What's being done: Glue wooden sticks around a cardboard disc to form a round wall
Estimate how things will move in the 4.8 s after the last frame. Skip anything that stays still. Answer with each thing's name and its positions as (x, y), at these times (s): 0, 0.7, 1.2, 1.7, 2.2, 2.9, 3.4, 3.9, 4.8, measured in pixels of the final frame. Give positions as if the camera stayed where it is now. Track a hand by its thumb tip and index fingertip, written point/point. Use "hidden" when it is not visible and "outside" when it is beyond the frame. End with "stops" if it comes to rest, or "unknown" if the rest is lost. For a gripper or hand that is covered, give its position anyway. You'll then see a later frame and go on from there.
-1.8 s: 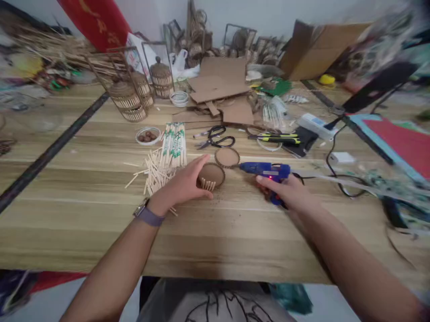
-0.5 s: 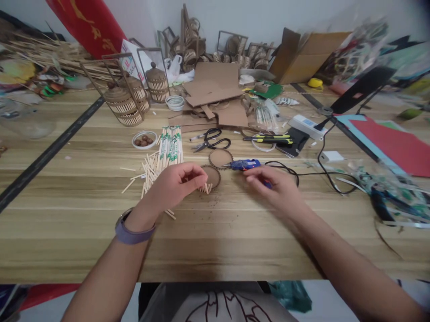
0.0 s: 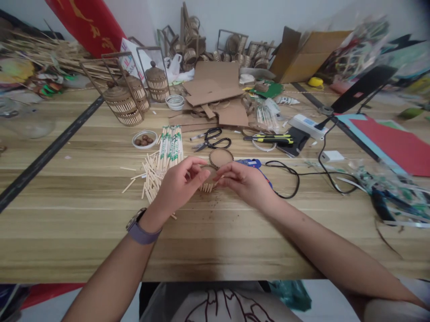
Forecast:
blue hot glue gun: (251, 165) (251, 165) (251, 165) (251, 165) (251, 165) (250, 165) (252, 166) (271, 168) (249, 188)
short wooden stick: (208, 166) (216, 186) (215, 187) (214, 187) (214, 187) (213, 188) hidden hidden hidden
left hand: (209, 172)/(207, 165) (210, 195)/(212, 163) (210, 193)/(212, 163) (210, 193)/(212, 163) (210, 192)/(212, 165) (211, 194)/(211, 159) (211, 191)/(211, 153) stops
right hand: (219, 181)/(216, 178) (218, 186)/(215, 186) (218, 186)/(212, 186) (218, 186)/(210, 185) (216, 186)/(212, 186) (249, 167)/(256, 171) (254, 177)/(258, 175) (258, 180)/(256, 178) (239, 196)/(237, 191)

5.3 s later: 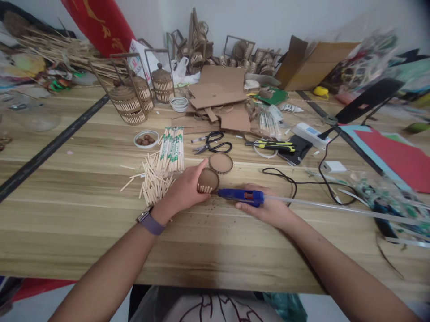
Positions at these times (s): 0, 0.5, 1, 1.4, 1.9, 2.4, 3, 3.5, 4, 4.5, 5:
blue hot glue gun: (245, 197) (244, 197) (245, 197) (248, 193) (251, 169) (249, 169) stops
short wooden stick: hidden hidden hidden hidden hidden hidden (204, 167) (215, 181) (216, 191) stops
left hand: (208, 194)/(209, 159) (207, 194)/(209, 159) (207, 194)/(208, 159) (208, 194)/(210, 159) (206, 178)/(198, 152) (169, 185)/(167, 190) (202, 172)/(202, 171) (214, 184)/(211, 185) (210, 201)/(211, 163) (207, 197)/(211, 163) (208, 198)/(211, 164)
right hand: (234, 203)/(235, 199) (234, 203)/(236, 200) (234, 202)/(237, 201) (236, 198)/(239, 199) (251, 176)/(251, 176) (254, 176)/(252, 173) (232, 185)/(226, 174) (218, 182)/(219, 182) (217, 190)/(216, 192) stops

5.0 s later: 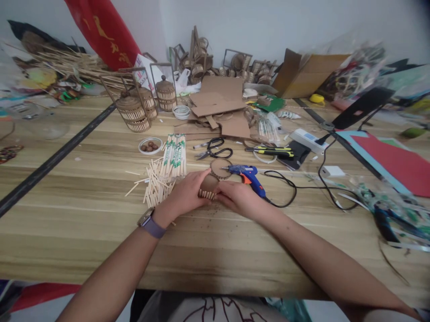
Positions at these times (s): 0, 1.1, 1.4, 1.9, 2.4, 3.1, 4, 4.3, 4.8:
blue hot glue gun: (249, 174) (247, 173) (247, 173) (270, 180) (252, 194) (245, 199) (245, 200) (250, 189) (248, 172)
left hand: (210, 203)/(213, 170) (208, 202)/(211, 164) (209, 198)/(213, 164) (208, 198)/(211, 163) (208, 197)/(211, 164) (209, 196)/(212, 164) (209, 198)/(211, 164) (209, 200)/(211, 165) (187, 177)/(181, 182)
right hand: (217, 196)/(216, 198) (249, 178)/(254, 182) (250, 184)/(254, 185) (254, 192)/(254, 188) (238, 204)/(238, 199) (233, 206)/(241, 208) (232, 206)/(238, 208) (236, 197)/(236, 193) (250, 180)/(249, 180)

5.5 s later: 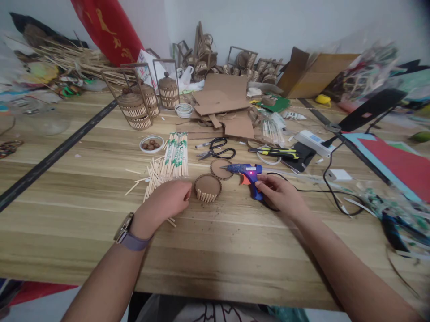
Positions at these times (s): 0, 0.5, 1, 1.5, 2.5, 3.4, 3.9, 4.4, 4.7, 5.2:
short wooden stick: (186, 199) (189, 202) (205, 187) (221, 193) (217, 197) (216, 197) (216, 197) (216, 198) (212, 198) hidden
left hand: (182, 199)/(186, 201) (184, 202)/(185, 206) (204, 190)/(203, 192) (216, 189)/(212, 192) (207, 204)/(214, 170) (208, 203)/(215, 171) (208, 202)/(215, 172) (206, 201)/(215, 172) (204, 202)/(213, 169) (210, 204)/(216, 168)
right hand: (254, 183)/(253, 182) (259, 179)/(256, 180) (237, 203)/(230, 198) (221, 197)/(217, 185) (219, 197)/(217, 197) (219, 196)/(218, 199) (219, 194)/(218, 198) (218, 195)/(215, 195) (236, 179)/(235, 181) (249, 185)/(253, 188)

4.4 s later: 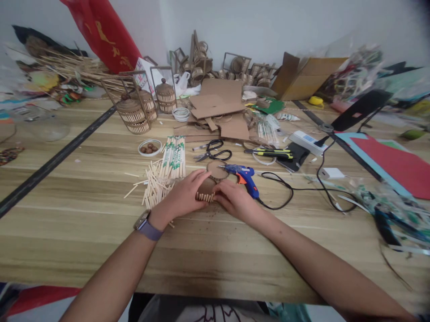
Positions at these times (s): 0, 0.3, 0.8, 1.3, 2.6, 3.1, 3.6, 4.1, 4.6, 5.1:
blue hot glue gun: (245, 174) (245, 174) (245, 176) (264, 166) (244, 195) (244, 195) (244, 196) (244, 195) (250, 177) (243, 173)
left hand: (204, 201)/(212, 173) (201, 203)/(210, 170) (208, 205)/(213, 169) (205, 201)/(212, 169) (205, 199)/(209, 170) (205, 199)/(209, 170) (205, 199)/(209, 171) (204, 199)/(210, 171) (214, 209)/(215, 171) (178, 190)/(176, 198)
right hand: (215, 196)/(212, 196) (232, 179)/(231, 181) (246, 185)/(249, 188) (251, 181)/(254, 178) (237, 205)/(230, 203) (235, 205)/(232, 203) (235, 204)/(232, 203) (234, 205)/(232, 204) (246, 180)/(242, 186) (246, 181)/(245, 177)

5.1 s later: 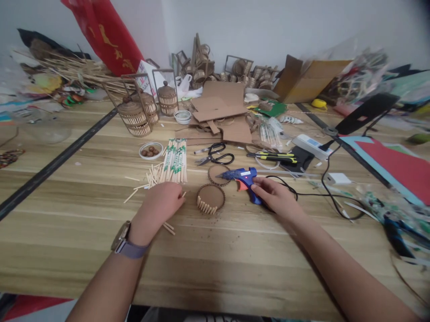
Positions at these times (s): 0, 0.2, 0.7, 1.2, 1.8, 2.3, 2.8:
short wooden stick: (184, 194) (188, 199) (190, 183) (217, 198) (220, 211) (219, 209) (217, 209)
left hand: (179, 195)/(177, 203) (179, 199)/(180, 207) (185, 188)/(185, 192) (211, 199)/(210, 205) (209, 218)/(216, 178) (208, 213)/(216, 178) (209, 212)/(216, 178)
right hand: (249, 186)/(248, 182) (249, 185)/(248, 182) (252, 186)/(248, 187) (217, 199)/(215, 201) (226, 211)/(226, 211) (223, 210)/(224, 211) (220, 208)/(222, 209)

